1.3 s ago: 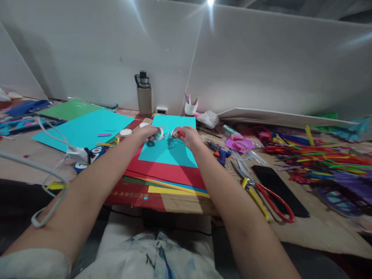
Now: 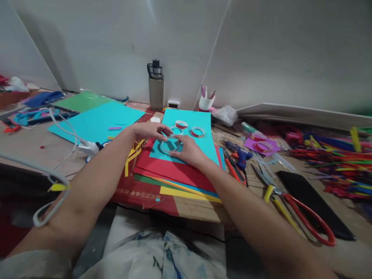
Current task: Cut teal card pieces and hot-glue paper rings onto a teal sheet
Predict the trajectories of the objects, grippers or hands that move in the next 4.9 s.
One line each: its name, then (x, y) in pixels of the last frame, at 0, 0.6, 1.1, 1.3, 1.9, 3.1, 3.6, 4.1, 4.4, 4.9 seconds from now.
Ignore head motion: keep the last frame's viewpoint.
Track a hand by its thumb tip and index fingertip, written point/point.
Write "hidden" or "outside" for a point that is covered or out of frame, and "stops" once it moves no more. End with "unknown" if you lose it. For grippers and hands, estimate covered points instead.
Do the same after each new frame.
white paper ring: (172, 143) (168, 149) (166, 151) (166, 150) (164, 150) stops
left hand: (165, 141)/(172, 134) (163, 151)/(169, 142) (162, 157)/(168, 145) (164, 154)/(168, 143) (166, 137)/(159, 142) (161, 155)/(170, 144) stops
right hand: (169, 155)/(171, 137) (168, 157)/(168, 148) (170, 157)/(168, 147) (171, 158)/(169, 146) (169, 156)/(168, 147) (173, 147)/(171, 146) stops

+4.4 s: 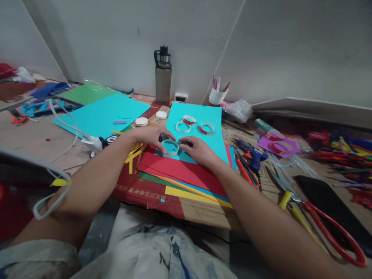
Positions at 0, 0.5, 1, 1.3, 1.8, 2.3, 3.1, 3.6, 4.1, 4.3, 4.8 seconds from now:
left hand: (166, 154)/(175, 141) (166, 152)/(174, 140) (166, 154)/(174, 140) (165, 153)/(173, 141) (169, 147)/(173, 138) (166, 153)/(174, 141) stops
right hand: (179, 145)/(177, 142) (179, 145)/(177, 142) (179, 145)/(177, 142) (179, 146)/(177, 142) (179, 146)/(177, 143) (180, 146)/(177, 142) (176, 152)/(176, 144) stops

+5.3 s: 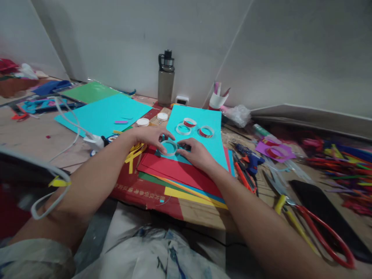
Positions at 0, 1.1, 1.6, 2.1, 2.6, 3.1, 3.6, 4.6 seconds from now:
blue hot glue gun: (252, 159) (250, 154) (260, 149) (270, 123) (208, 126) (206, 129) (203, 132) (194, 142)
right hand: (177, 150)/(176, 145) (244, 160)/(251, 162) (254, 150)/(260, 151) (252, 137)/(258, 128) (204, 144)/(204, 135) (203, 148)/(202, 138) (200, 150)/(198, 140) (196, 157)/(191, 141)

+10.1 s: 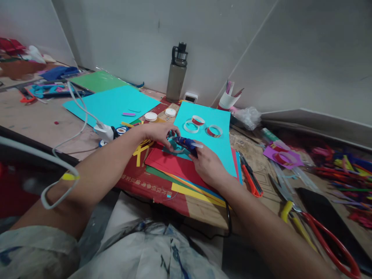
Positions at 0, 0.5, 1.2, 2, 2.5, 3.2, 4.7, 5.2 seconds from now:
right hand: (191, 153)/(188, 145) (196, 156)/(192, 146) (197, 155)/(196, 147) (193, 154)/(190, 148) (197, 156)/(195, 149) stops

